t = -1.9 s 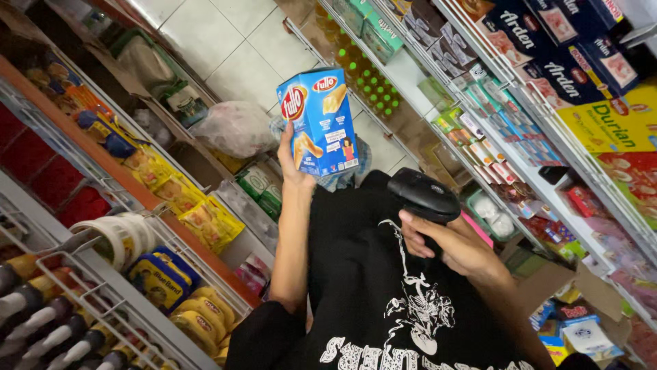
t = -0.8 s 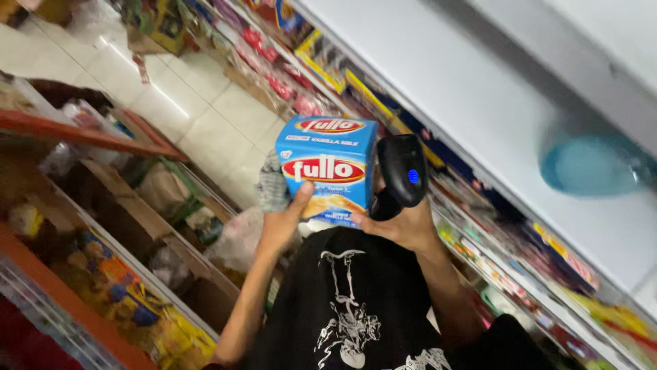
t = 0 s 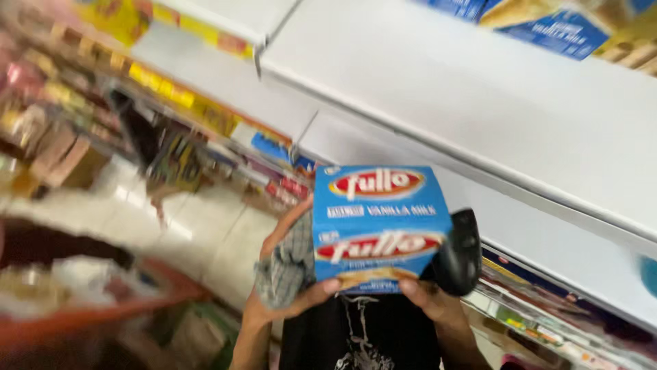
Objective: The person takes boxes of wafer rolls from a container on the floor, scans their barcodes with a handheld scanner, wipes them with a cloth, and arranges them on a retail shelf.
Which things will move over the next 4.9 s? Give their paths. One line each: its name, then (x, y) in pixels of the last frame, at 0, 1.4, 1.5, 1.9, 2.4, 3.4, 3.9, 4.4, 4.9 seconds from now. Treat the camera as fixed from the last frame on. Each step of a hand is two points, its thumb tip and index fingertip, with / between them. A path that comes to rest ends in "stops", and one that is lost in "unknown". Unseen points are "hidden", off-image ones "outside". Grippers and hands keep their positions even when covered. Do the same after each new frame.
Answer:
blue Fullo wafer box: (378, 226) outside outside outside outside outside hidden hidden hidden
black handheld barcode scanner: (458, 254) (580, 21) (581, 31) (569, 79) (509, 79) (450, 315) outside outside outside
grey-blue checked cloth: (285, 267) (410, 13) (406, 21) outside (364, 26) (389, 254) outside outside outside
left hand: (340, 281)/(313, 196) (416, 12)/outside (414, 19)/outside (396, 11)/outside (354, 53)/outside (416, 227)/(430, 231) outside outside outside
right hand: (406, 282)/(416, 238) outside (556, 8)/outside (533, 70)/(537, 63) (449, 81)/(503, 50) (414, 292)/(440, 290) outside outside outside

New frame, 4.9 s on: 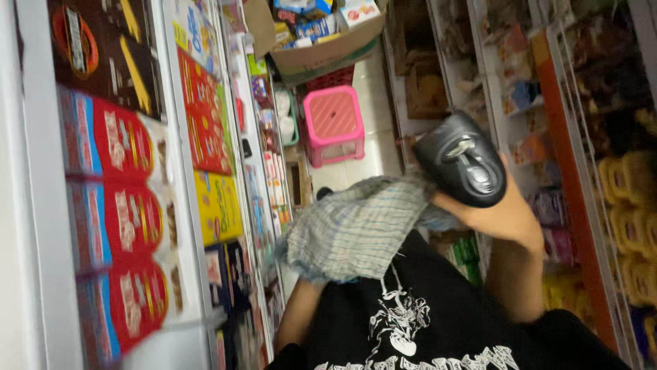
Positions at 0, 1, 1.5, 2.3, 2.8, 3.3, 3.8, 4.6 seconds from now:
black handheld barcode scanner: (460, 161) (383, 36) outside outside outside outside outside outside
grey-blue checked cloth: (354, 228) (330, 100) outside outside outside outside outside outside
left hand: (340, 205)/(371, 213) (308, 84)/(326, 78) outside outside outside outside outside outside
right hand: (433, 198)/(445, 158) (396, 51)/(385, 33) outside outside outside outside outside outside

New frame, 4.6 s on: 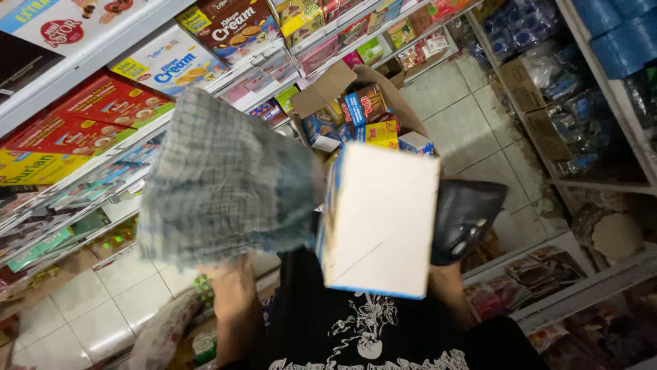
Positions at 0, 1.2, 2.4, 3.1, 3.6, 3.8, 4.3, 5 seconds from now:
black handheld barcode scanner: (464, 219) (366, 204) (148, 250) (164, 238) (169, 239) (140, 250) (90, 280) (213, 217)
grey-blue checked cloth: (226, 185) (246, 167) (114, 245) (88, 230) (132, 221) (92, 237) (47, 245) (134, 231)
white and blue Gery wafer roll box: (378, 219) (323, 217) (186, 254) (169, 248) (171, 260) (153, 245) (143, 277) (240, 238)
left hand: (226, 208)/(236, 186) (265, 198)/(267, 177) (149, 264)/(147, 241) (111, 269)/(119, 243) (122, 246)/(145, 232) (99, 248)/(130, 234) (53, 269)/(91, 244) (127, 250)/(124, 231)
right hand: (412, 270)/(414, 246) (360, 264)/(357, 213) (155, 312)/(130, 256) (124, 272)/(154, 223) (129, 262)/(167, 222) (95, 280)/(145, 230) (60, 343)/(67, 265) (213, 277)/(193, 224)

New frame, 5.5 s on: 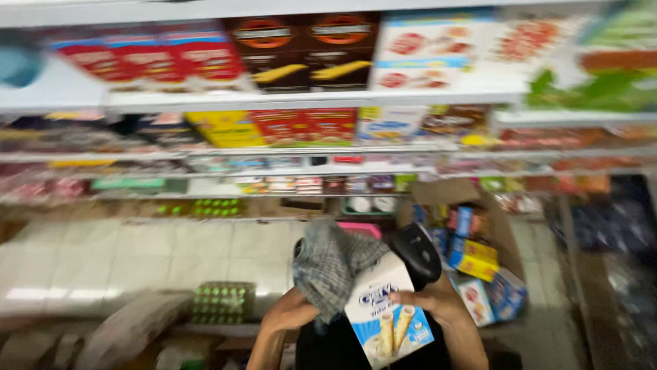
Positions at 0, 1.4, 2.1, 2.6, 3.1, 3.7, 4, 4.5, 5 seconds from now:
black handheld barcode scanner: (416, 254) (468, 228) (330, 244) (290, 324) (330, 308) (287, 324) (350, 329) (288, 318) (323, 324)
grey-blue checked cloth: (331, 265) (340, 265) (242, 253) (242, 228) (248, 244) (239, 240) (241, 302) (213, 226) (235, 299)
white and blue Gery wafer roll box: (388, 311) (400, 244) (283, 255) (252, 273) (280, 279) (237, 309) (294, 293) (229, 296) (275, 282)
left hand: (329, 304)/(335, 277) (361, 317)/(360, 290) (263, 277)/(273, 253) (269, 243)/(274, 227) (260, 289)/(268, 275) (255, 311)/(266, 304) (249, 313)/(261, 312) (222, 289)/(239, 281) (226, 328)/(248, 309)
right hand: (394, 293)/(400, 249) (431, 244)/(456, 211) (296, 274)/(332, 242) (247, 296)/(304, 296) (287, 285)/(310, 280) (236, 316)/(287, 304) (310, 308)/(330, 299) (229, 311)/(277, 287) (279, 302)/(309, 291)

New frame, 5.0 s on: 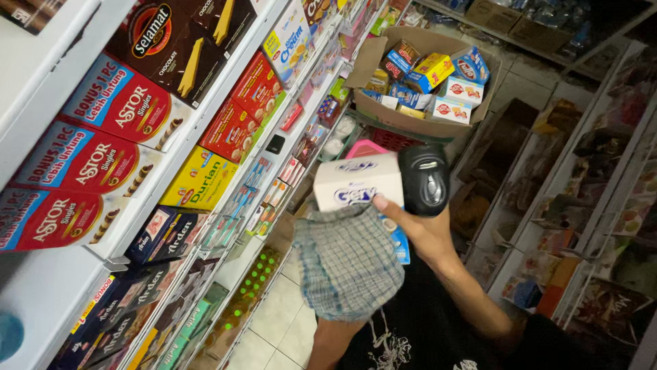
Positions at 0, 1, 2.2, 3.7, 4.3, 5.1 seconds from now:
black handheld barcode scanner: (424, 180) (423, 179) (391, 167) (344, 178) (349, 219) (354, 252)
grey-blue checked cloth: (347, 262) (293, 276) (282, 227) (350, 250) (315, 224) (279, 247)
white and blue Gery wafer roll box: (361, 200) (345, 239) (349, 209) (317, 216) (279, 245) (266, 269)
left hand: (366, 282)/(363, 258) (320, 275)/(317, 252) (361, 247)/(338, 225) (307, 235)/(313, 214) (295, 259)/(289, 240) (284, 277)/(273, 260)
right hand: (380, 204)/(388, 178) (391, 222)/(403, 192) (363, 202)/(366, 183) (346, 219)/(344, 204) (350, 248)/(353, 237) (367, 278)/(363, 260)

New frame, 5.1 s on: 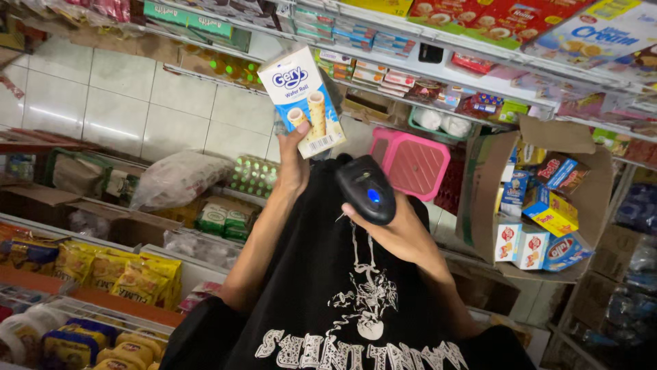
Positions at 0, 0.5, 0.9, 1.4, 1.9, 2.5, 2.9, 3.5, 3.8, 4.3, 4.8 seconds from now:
black handheld barcode scanner: (365, 189) (423, 148) (327, 89) (162, 32) outside outside outside outside outside outside outside
grey-blue checked cloth: (331, 108) (365, 163) (301, 199) (81, 85) outside outside outside outside outside outside outside
white and blue Gery wafer roll box: (302, 103) (318, 128) (278, 137) (162, 115) outside outside outside outside outside outside outside
left hand: (303, 125)/(310, 107) (272, 132)/(315, 120) (255, 138)/(282, 129) (130, 106)/(145, 98) outside outside outside outside outside outside outside
right hand: (346, 212)/(358, 202) (382, 155)/(396, 138) (290, 141)/(305, 109) (143, 90)/(140, 74) outside outside outside outside outside outside outside

